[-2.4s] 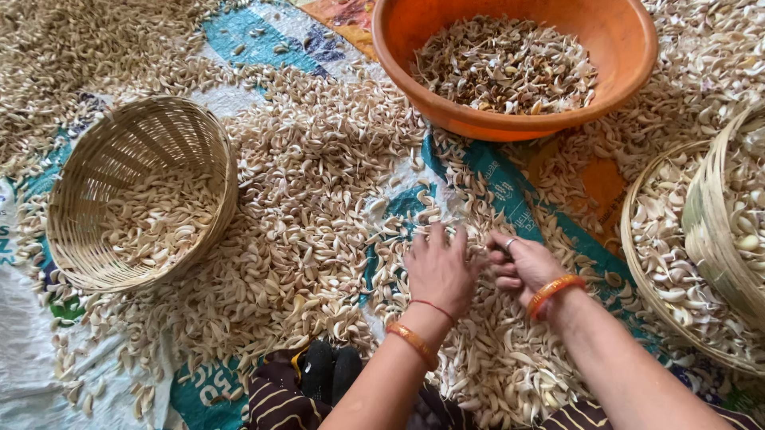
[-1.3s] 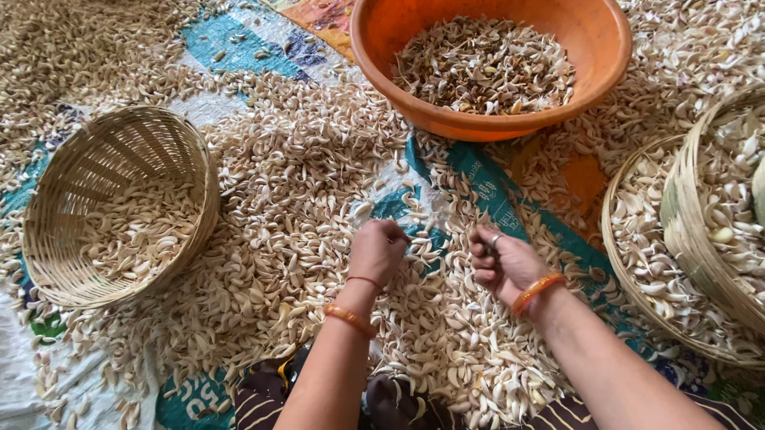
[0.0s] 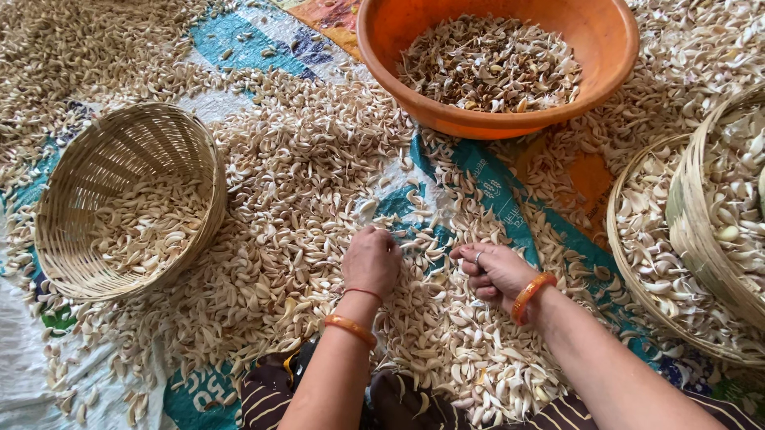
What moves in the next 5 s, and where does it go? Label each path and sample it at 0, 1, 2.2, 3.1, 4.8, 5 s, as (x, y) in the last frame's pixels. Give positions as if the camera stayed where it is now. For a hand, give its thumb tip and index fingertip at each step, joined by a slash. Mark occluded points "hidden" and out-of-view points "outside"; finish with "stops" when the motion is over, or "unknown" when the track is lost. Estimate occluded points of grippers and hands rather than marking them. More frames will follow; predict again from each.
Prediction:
left hand: (396, 246)/(391, 248) (401, 255)/(402, 255) (439, 252)/(434, 249) (351, 246)/(350, 222) (372, 214)/(370, 191) (210, 212)/(161, 173)
right hand: (466, 251)/(457, 255) (447, 293)/(435, 299) (459, 245)/(449, 268) (468, 245)/(468, 261) unknown

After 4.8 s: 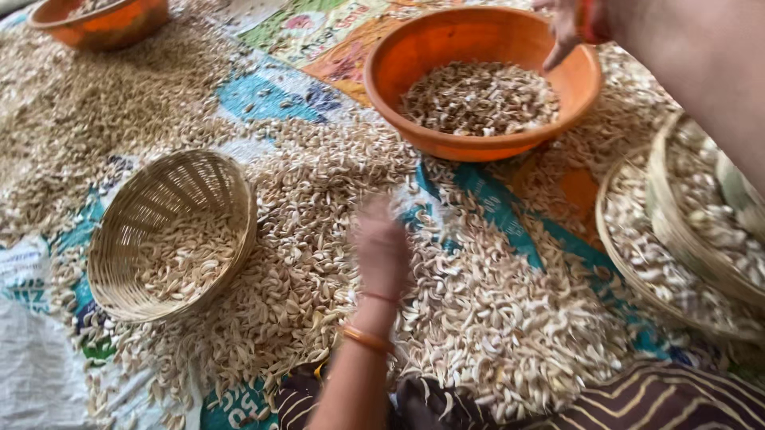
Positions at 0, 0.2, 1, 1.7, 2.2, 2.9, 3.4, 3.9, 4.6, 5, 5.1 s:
small round wicker basket: (172, 235) (172, 235) (348, 224) (337, 207) stops
handful of garlic cloves: hidden hidden hidden (513, 343) (508, 353) (408, 221) (388, 216) hidden hidden hidden hidden
handful of garlic cloves: hidden hidden hidden hidden hidden hidden hidden (511, 335) (506, 326) (439, 207) (392, 172)
left hand: (378, 221)/(376, 202) (238, 226)/(199, 193) (445, 278)/(451, 252) (492, 318)/(494, 307) (497, 398)/(484, 303) (433, 259)/(434, 239) (377, 225)/(352, 201) (491, 360)/(496, 304) (495, 381)/(494, 328) (449, 266)/(445, 211) (408, 221)/(365, 175)

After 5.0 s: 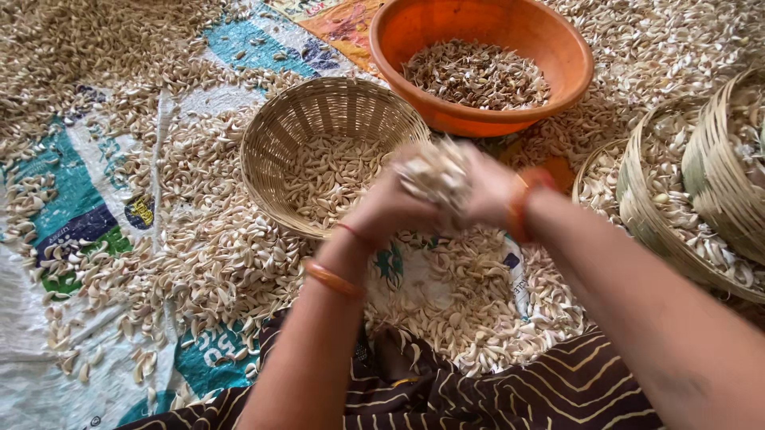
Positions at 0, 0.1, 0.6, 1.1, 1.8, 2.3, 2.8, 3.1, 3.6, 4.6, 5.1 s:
handful of garlic cloves: (433, 174) (391, 138) (354, 180) hidden hidden hidden hidden hidden hidden hidden hidden
handful of garlic cloves: hidden hidden hidden hidden (468, 292) (480, 297) (419, 143) (345, 169) hidden hidden hidden
left hand: (448, 217)/(444, 172) (411, 177)/(371, 132) (488, 348)/(491, 303) (469, 256)/(471, 234) (444, 322)/(452, 252) (476, 324)/(474, 273) (429, 197)/(409, 135) (428, 223)/(440, 192) (469, 308)/(473, 289) (485, 194)/(480, 177) (459, 255)/(463, 252)
right hand: (437, 224)/(442, 150) (411, 197)/(417, 114) (517, 357)/(507, 302) (517, 298)/(548, 250) (490, 344)/(502, 267) (486, 329)/(491, 279) (436, 198)/(442, 125) (458, 259)/(455, 205) (495, 305)/(492, 289) (505, 235)/(501, 212) (494, 246)/(495, 231)

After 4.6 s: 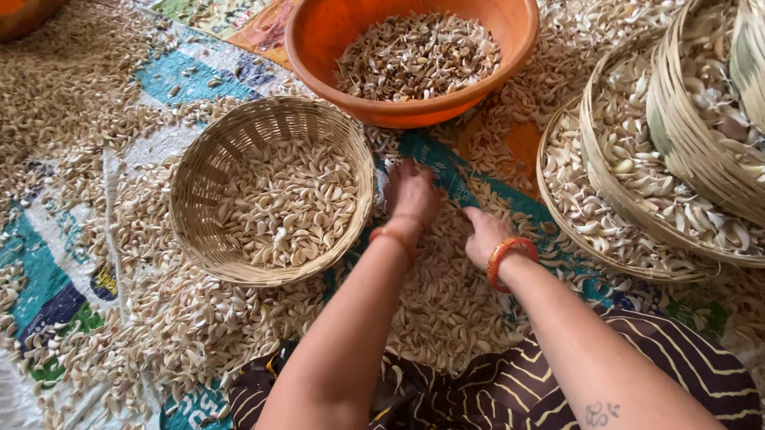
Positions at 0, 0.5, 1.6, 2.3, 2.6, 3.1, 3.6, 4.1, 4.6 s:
left hand: (440, 195)/(432, 177) (418, 273)/(423, 269) (419, 330)/(416, 331) (386, 266)/(389, 257) (381, 255)/(380, 251) (395, 258)/(391, 255) (439, 276)/(435, 270) (425, 277)/(422, 273) (406, 291)/(405, 288)
right hand: (472, 235)/(466, 208) (460, 252)/(460, 234) (446, 240)/(440, 238) (438, 275)/(428, 260) (439, 271)/(433, 259) (438, 248)/(447, 245) (443, 240)/(455, 236) (450, 282)/(448, 269) (440, 248)/(441, 242)

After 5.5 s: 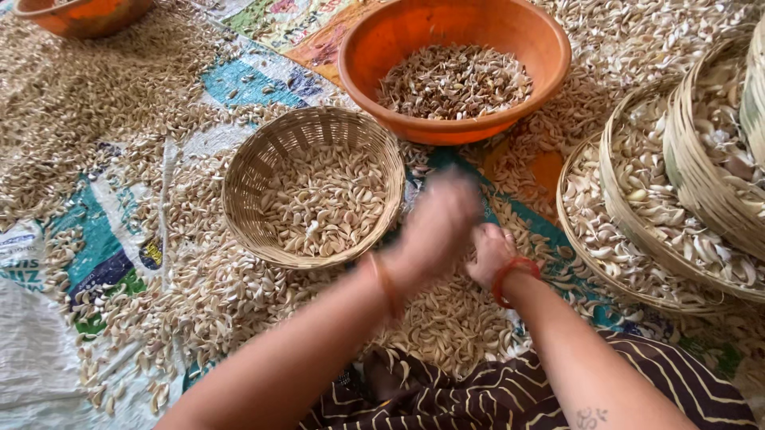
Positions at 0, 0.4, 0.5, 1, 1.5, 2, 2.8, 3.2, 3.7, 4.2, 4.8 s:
handful of garlic cloves: hidden hidden hidden hidden hidden (438, 279) (441, 302) (447, 294) (340, 180) (312, 202) hidden
left hand: (455, 223)/(455, 221) (464, 359)/(489, 345) (461, 332)/(483, 316) (301, 180)/(310, 180) (326, 185)/(319, 181) (453, 156)/(447, 159) (422, 345)/(427, 267) (447, 333)/(443, 270) (326, 187)/(302, 137) (479, 385)/(500, 373) (411, 261)/(397, 239)
right hand: (462, 259)/(472, 233) (483, 251)/(472, 227) (477, 250)/(471, 228) (474, 247)/(469, 228) (473, 247)/(470, 229) (474, 245)/(479, 217) (469, 324)/(462, 275) (444, 324)/(442, 304) (357, 208)/(354, 128) (535, 344)/(546, 285) (487, 246)/(526, 216)

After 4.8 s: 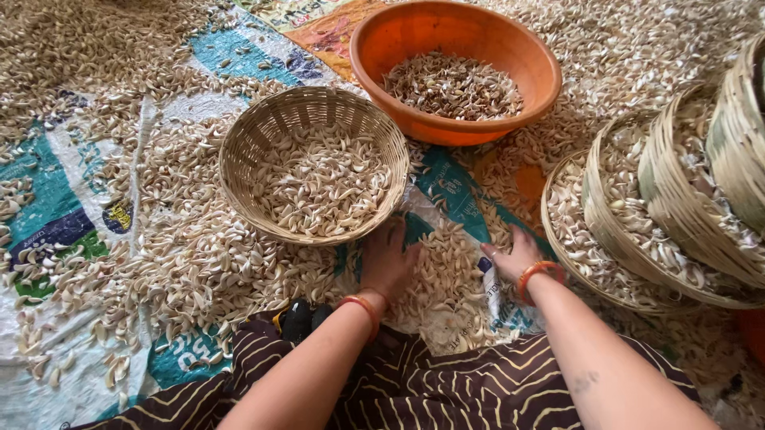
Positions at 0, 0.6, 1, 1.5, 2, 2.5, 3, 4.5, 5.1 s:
single garlic clove: hidden hidden hidden (456, 265) (460, 239) (459, 238) (452, 245) (462, 234) hidden
left hand: (421, 251)/(408, 230) (444, 224)/(449, 221) (448, 205)/(448, 204) (453, 258)/(456, 254) (469, 243)/(465, 236) (460, 240)/(460, 238) (449, 249)/(447, 247) (456, 243)/(457, 230) (479, 135)/(461, 116)
right hand: (481, 247)/(514, 225) (480, 258)/(480, 238) (477, 264)/(474, 252) (462, 272)/(462, 263) (467, 243)/(462, 241) (466, 238)/(462, 242) (467, 236)/(461, 240) (474, 237)/(469, 232) (480, 224)/(473, 219)

